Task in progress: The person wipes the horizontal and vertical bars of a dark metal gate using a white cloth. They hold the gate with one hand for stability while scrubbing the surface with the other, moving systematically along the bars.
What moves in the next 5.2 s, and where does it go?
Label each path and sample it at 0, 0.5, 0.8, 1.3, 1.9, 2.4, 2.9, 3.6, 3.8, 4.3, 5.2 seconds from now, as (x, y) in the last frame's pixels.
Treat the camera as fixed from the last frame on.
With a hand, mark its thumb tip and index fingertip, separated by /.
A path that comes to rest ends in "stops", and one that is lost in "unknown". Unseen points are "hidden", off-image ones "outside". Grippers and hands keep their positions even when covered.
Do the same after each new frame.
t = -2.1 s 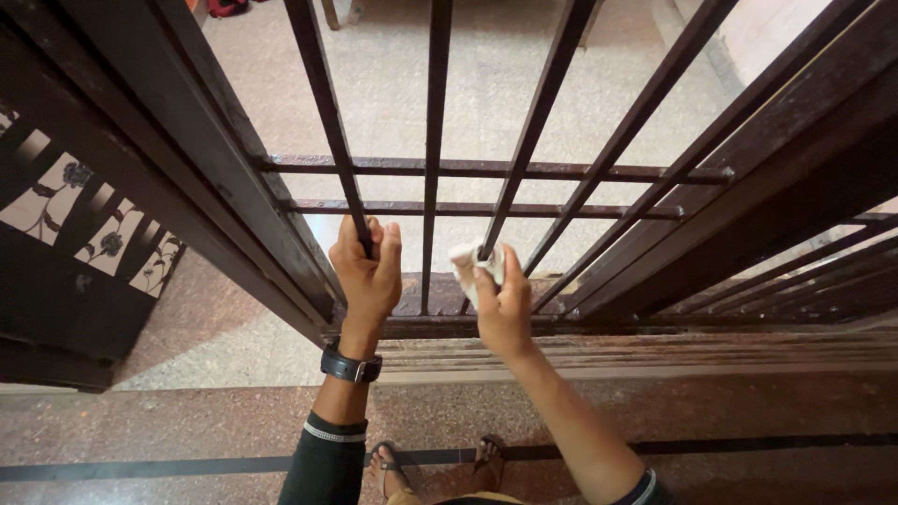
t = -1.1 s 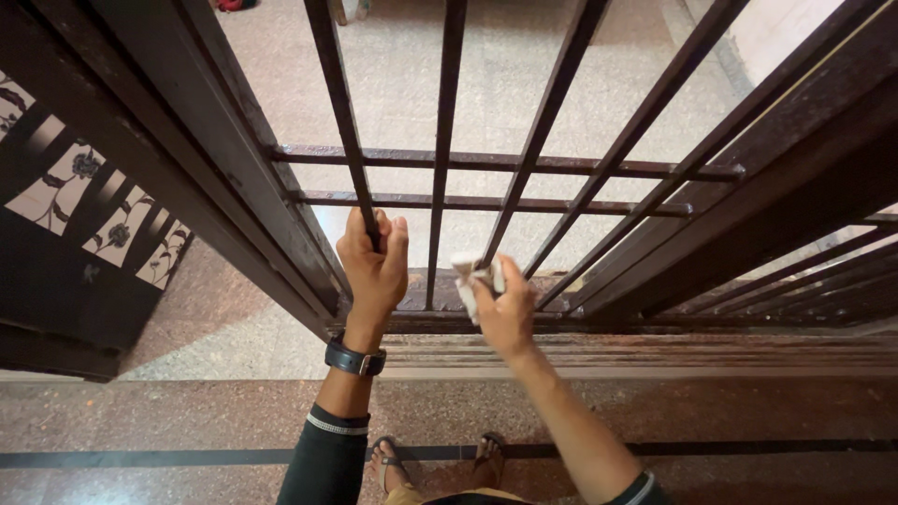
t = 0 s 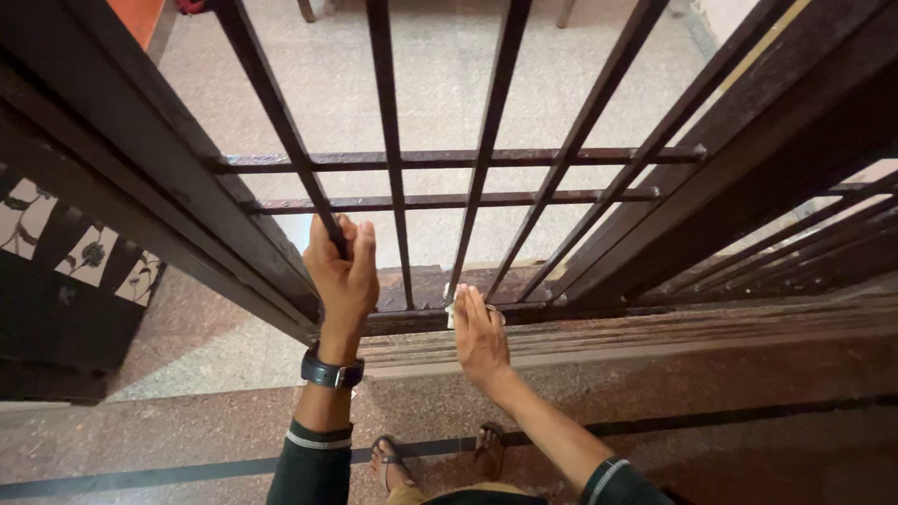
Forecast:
white cloth: (453, 304) (456, 317) (438, 312) (425, 324) (422, 310) (424, 312) (425, 319) (398, 260) (394, 271) (439, 316) (456, 306)
left hand: (364, 220)/(349, 236) (366, 220)/(351, 233) (371, 221)/(355, 233) (371, 222)/(355, 235) (365, 222)/(348, 229) (371, 224)/(355, 233) (368, 225)/(351, 233) (345, 242)/(354, 235) (351, 262)/(347, 236) (440, 322)/(418, 278) (412, 302)/(405, 277)
right hand: (467, 322)/(463, 290) (467, 331)/(456, 310) (448, 325)/(440, 306) (439, 340)/(431, 311) (433, 344)/(425, 293) (435, 342)/(433, 294) (433, 344)/(426, 303) (399, 257)/(387, 232) (408, 274)/(397, 244) (456, 295)/(438, 280) (490, 310)/(460, 293)

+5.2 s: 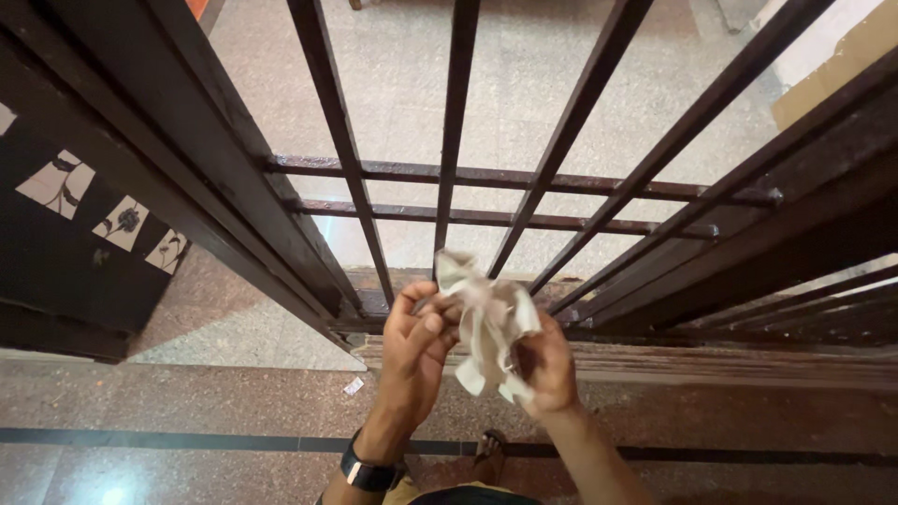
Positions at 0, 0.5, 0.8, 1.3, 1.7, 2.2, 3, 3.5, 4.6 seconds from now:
white cloth: (487, 325) (474, 332) (481, 324) (477, 316) (496, 304) (489, 313) (498, 301) (474, 360) (376, 316)
left hand: (442, 317)/(436, 288) (420, 308)/(445, 280) (467, 328)/(467, 306) (435, 315)/(453, 310) (447, 343)/(466, 287) (462, 325)/(452, 276) (492, 334)/(475, 283) (471, 356)/(472, 353) (391, 310)/(390, 280)
right hand: (521, 334)/(492, 313) (533, 305)/(515, 303) (548, 299)/(529, 306) (511, 342)/(510, 289) (495, 318)/(489, 292) (494, 310)/(497, 281) (501, 322)/(491, 304) (498, 318)/(520, 285) (527, 308)/(556, 277)

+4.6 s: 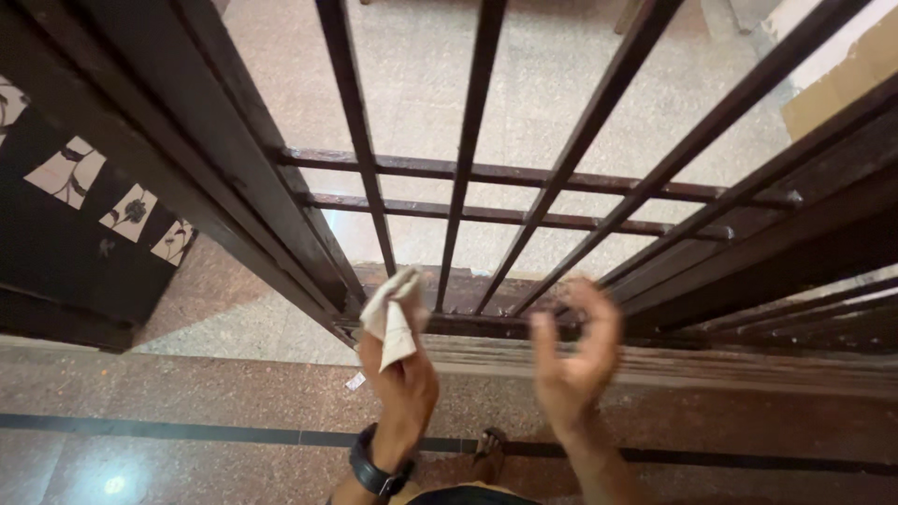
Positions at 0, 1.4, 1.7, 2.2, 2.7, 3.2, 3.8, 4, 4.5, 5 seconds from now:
white cloth: (394, 314) (444, 290) (451, 276) (467, 246) (453, 294) (464, 267) (457, 278) (452, 300) (398, 322) (405, 229)
left hand: (409, 309)/(409, 279) (452, 278)/(453, 261) (479, 280)/(457, 247) (490, 238)/(483, 230) (473, 290)/(466, 293) (490, 259)/(479, 251) (474, 268)/(467, 256) (467, 292)/(461, 286) (404, 320)/(390, 308) (417, 210)/(422, 213)
right hand: (544, 313)/(574, 283) (625, 242)/(620, 257) (637, 241)/(639, 268) (648, 241)/(645, 271) (671, 239)/(647, 260) (664, 243)/(647, 266) (667, 237)/(649, 257) (667, 238)/(648, 259) (669, 237)/(646, 251) (673, 237)/(654, 262)

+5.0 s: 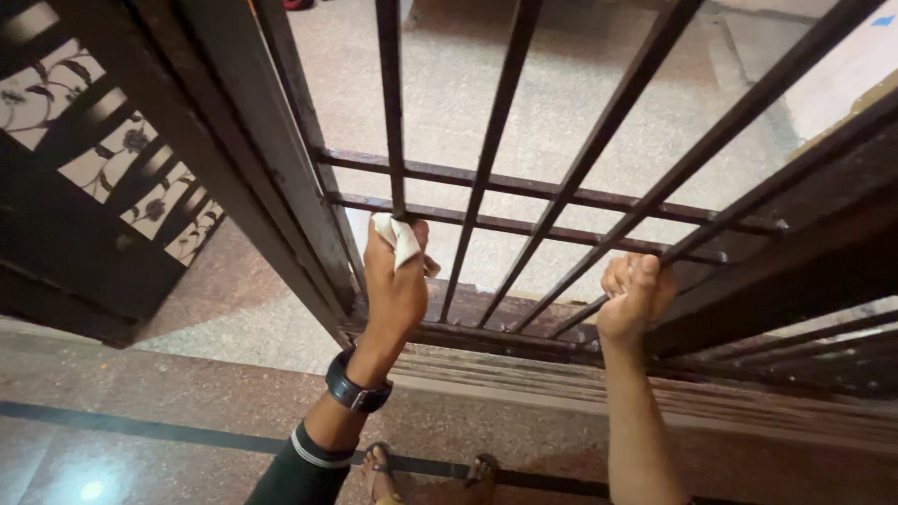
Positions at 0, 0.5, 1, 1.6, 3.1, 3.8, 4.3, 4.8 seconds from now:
white cloth: (400, 240) (404, 290) (405, 304) (401, 275) (345, 252) (369, 311) (334, 232) (340, 243)
left hand: (413, 222)/(417, 226) (421, 274)/(419, 272) (418, 290)/(413, 286) (416, 254)/(417, 255) (356, 246)/(350, 224) (378, 301)/(376, 292) (347, 220)/(344, 188) (350, 234)/(330, 195)

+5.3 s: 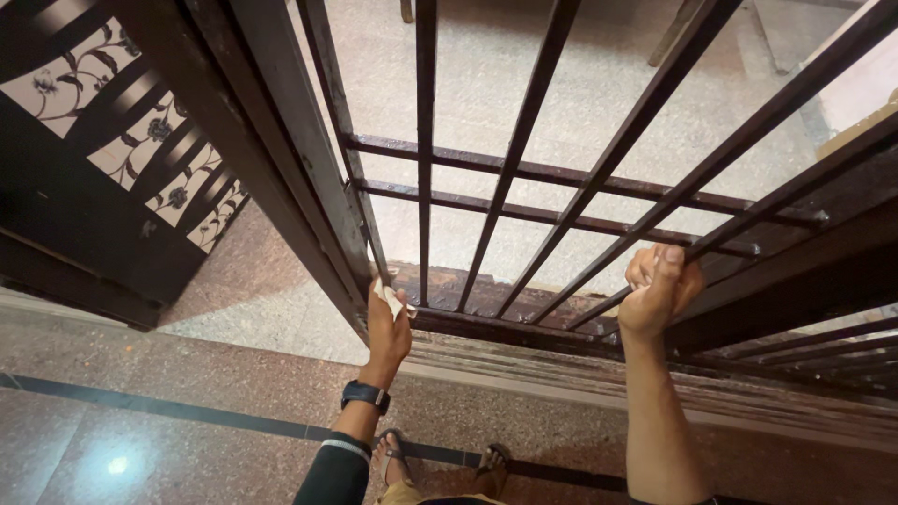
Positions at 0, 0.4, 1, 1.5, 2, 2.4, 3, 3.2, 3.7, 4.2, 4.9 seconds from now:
white cloth: (391, 299) (381, 322) (417, 316) (421, 321) (504, 330) (570, 345) (471, 325) (424, 320) (440, 327) (496, 319) (570, 326)
left hand: (401, 289)/(388, 269) (388, 326)/(376, 304) (401, 304)/(415, 303) (410, 313)/(414, 306) (498, 320)/(511, 319) (562, 331)/(573, 330) (467, 318)/(468, 305) (418, 311)/(420, 301) (454, 338)/(446, 305) (515, 333)/(514, 297) (595, 339)/(593, 304)
right hand: (676, 250)/(657, 276) (676, 248)/(658, 274) (676, 249)/(657, 275) (670, 247)/(654, 277) (666, 249)/(653, 269) (664, 246)/(650, 268) (667, 247)/(658, 269) (669, 248)/(659, 274) (663, 245)/(651, 271) (662, 249)/(649, 268) (656, 250)/(650, 282)

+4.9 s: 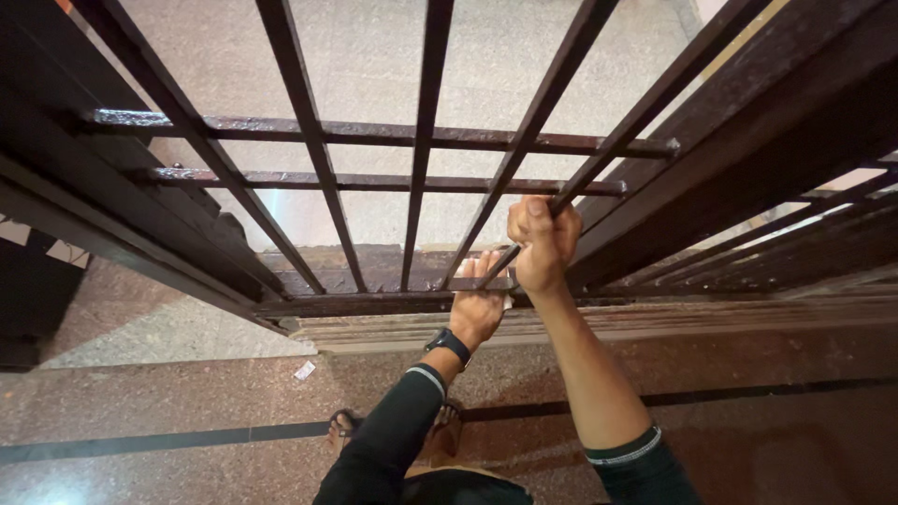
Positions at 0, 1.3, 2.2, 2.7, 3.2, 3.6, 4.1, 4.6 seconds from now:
white cloth: (485, 288) (316, 286) (392, 287) (460, 284) (414, 312) (241, 323) (277, 302) (268, 304)
left hand: (511, 295)/(504, 261) (346, 281)/(323, 256) (421, 293)/(403, 260) (487, 290)/(477, 256) (427, 323)/(432, 292) (237, 325)/(230, 310) (281, 306)/(256, 279) (269, 305)/(263, 299)
right hand: (535, 203)/(537, 236) (532, 193)/(536, 226) (527, 198)/(523, 217) (524, 196)/(520, 215) (528, 194)/(527, 215) (529, 196)/(535, 225) stops

